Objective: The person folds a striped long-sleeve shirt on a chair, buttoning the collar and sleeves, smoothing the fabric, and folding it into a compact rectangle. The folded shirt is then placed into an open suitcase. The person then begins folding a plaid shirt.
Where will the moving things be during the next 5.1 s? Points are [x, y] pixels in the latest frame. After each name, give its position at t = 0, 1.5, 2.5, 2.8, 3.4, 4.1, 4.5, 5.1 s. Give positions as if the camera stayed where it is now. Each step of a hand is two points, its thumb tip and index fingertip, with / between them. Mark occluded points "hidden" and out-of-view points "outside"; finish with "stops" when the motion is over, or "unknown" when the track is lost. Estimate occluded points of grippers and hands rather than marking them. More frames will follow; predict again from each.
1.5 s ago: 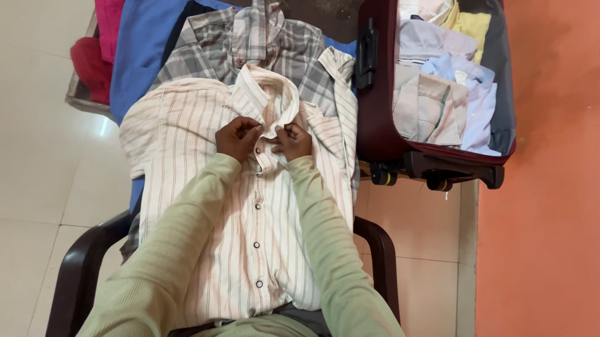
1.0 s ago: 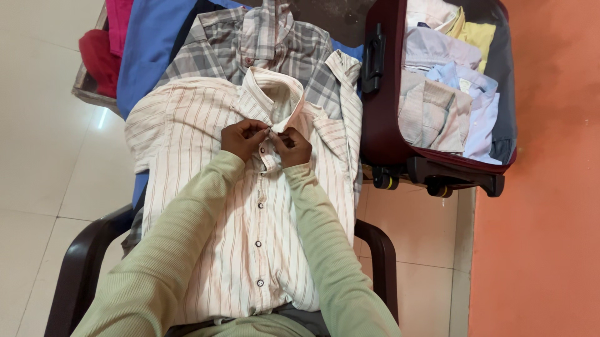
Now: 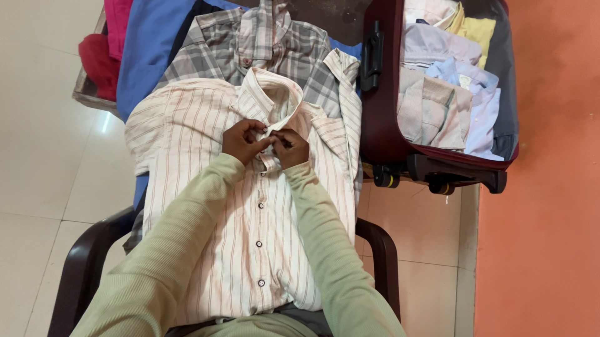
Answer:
left hand: [270, 141]/[263, 130] [261, 134]/[246, 131] [262, 135]/[260, 131] [254, 90]/[230, 90] [232, 93]/[238, 90] [231, 99]/[247, 107] [236, 126]/[227, 115] [245, 124]/[229, 126]
right hand: [273, 138]/[274, 133] [267, 137]/[269, 137] [289, 105]/[298, 107] [297, 119]/[299, 119] [316, 112]/[305, 112] [322, 114]/[305, 112] [295, 137]/[302, 125] [296, 125]/[289, 126]

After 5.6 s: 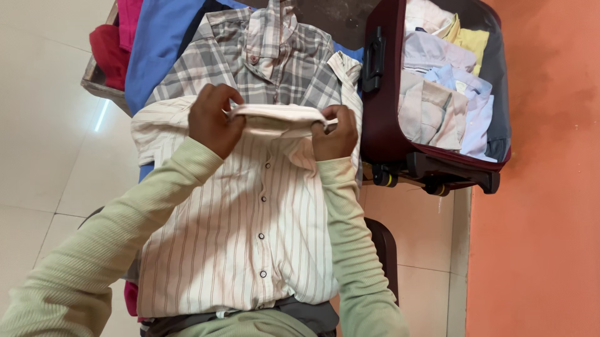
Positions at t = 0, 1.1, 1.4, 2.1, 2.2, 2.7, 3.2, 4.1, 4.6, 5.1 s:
cream striped long-sleeve shirt: [260, 200] [260, 200] [260, 201] [259, 202] [259, 201] [259, 201] [260, 200] [261, 188] [266, 174] [266, 168]
left hand: [238, 113]/[237, 104] [235, 108]/[228, 101] [236, 112]/[230, 105] [246, 123]/[243, 100] [258, 131]/[261, 110] [258, 128]/[259, 117] [251, 119]/[252, 111] [249, 90]/[246, 53] [236, 32]/[225, 23] [193, 42]/[196, 34]
right hand: [320, 122]/[324, 115] [279, 150]/[285, 157] [303, 135]/[296, 121] [296, 137]/[296, 125] [287, 143]/[290, 129] [291, 138]/[285, 133] [290, 136]/[297, 128] [317, 80]/[325, 78] [329, 55]/[335, 50] [314, 87]/[325, 56]

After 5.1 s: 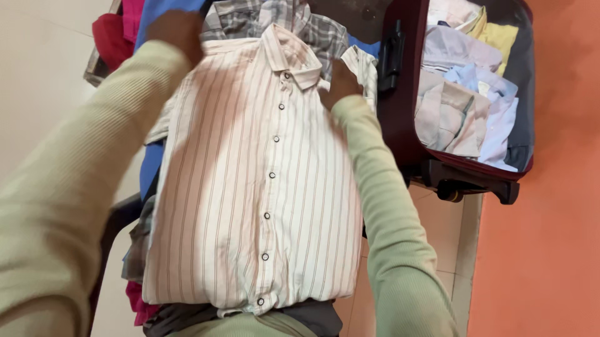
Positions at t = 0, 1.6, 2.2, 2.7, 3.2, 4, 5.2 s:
cream striped long-sleeve shirt: [267, 174] hidden [243, 108] [275, 137] [275, 133] [264, 138] [268, 127]

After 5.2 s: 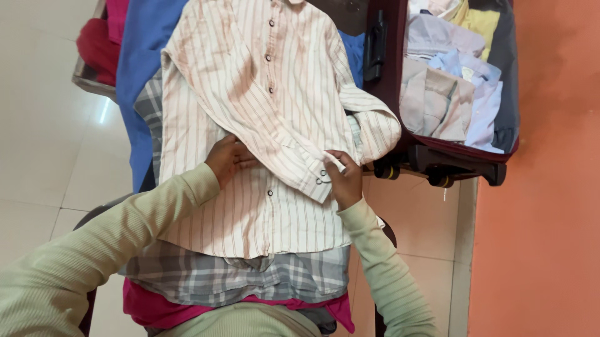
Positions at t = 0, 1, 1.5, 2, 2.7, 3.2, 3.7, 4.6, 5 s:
cream striped long-sleeve shirt: [264, 122] [273, 123] [259, 121] [250, 122] [259, 117] [252, 117] [261, 117] [247, 119] [250, 126]
left hand: [248, 148]/[252, 137] [238, 35]/outside [172, 183]/[159, 150] [135, 212]/[111, 192] [268, 187]/[276, 158] [289, 151]/[290, 154] [283, 151]/[282, 150] [309, 80]/[304, 69] [324, 61]/[323, 57]
right hand: [326, 160]/[326, 152] [330, 125]/[330, 114] [308, 165]/[308, 153] [296, 188]/[295, 174] [384, 150]/[388, 155] [300, 212]/[301, 197] [302, 218]/[304, 218] [339, 142]/[346, 135] [339, 143]/[345, 136]

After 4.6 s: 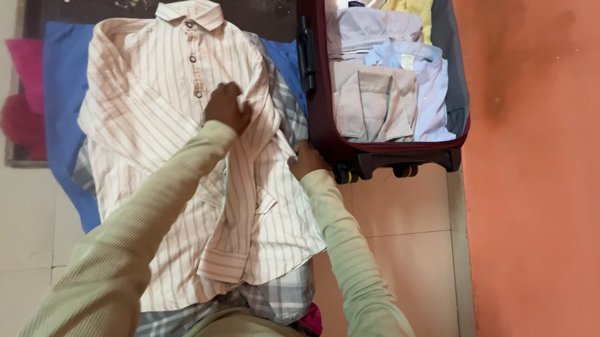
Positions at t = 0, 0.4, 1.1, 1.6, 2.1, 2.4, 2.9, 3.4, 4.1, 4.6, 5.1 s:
cream striped long-sleeve shirt: [195, 154] [203, 158] [207, 154] [212, 162] [206, 156] [204, 158] [203, 166] [193, 165] [188, 178] [189, 177] [193, 182]
left hand: [245, 105]/[237, 95] [265, 74]/[264, 70] [261, 191]/[246, 172] [190, 212]/[204, 212] [211, 233]/[195, 225] [193, 216]/[196, 213] [207, 244]/[198, 232] [231, 232]/[238, 214] [177, 289]/[182, 268] [112, 287]/[86, 259] [99, 304]/[81, 292]
right hand: [292, 160]/[299, 150] [292, 160]/[298, 151] [290, 146]/[296, 139] [290, 130]/[296, 111] [276, 138]/[278, 131] [245, 185]/[238, 176] [229, 258]/[227, 226] [296, 183]/[298, 174] [246, 252]/[248, 230] [312, 233]/[315, 215] [299, 246]/[303, 229]

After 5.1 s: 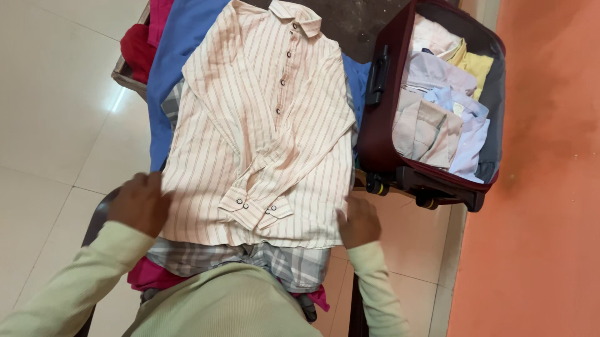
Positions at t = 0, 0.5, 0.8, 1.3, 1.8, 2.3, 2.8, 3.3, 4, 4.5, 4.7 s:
left hand: [166, 199]/[157, 183] [221, 134]/[209, 137] [236, 133]/[227, 146] [231, 130]/[224, 133] [239, 142]/[235, 128] [240, 149]/[237, 146] [208, 177]/[199, 164] [180, 170]/[165, 165] [159, 169]/[148, 170] [175, 224]/[159, 217] [169, 224]/[156, 211]
right hand: [338, 211]/[346, 197] [297, 187]/[291, 178] [299, 193]/[302, 175] [277, 207]/[279, 190] [255, 213]/[257, 197] [313, 195]/[309, 185] [338, 212]/[350, 201] [338, 211]/[351, 201] [360, 209]/[367, 206] [300, 222]/[302, 207] [266, 231]/[265, 207]

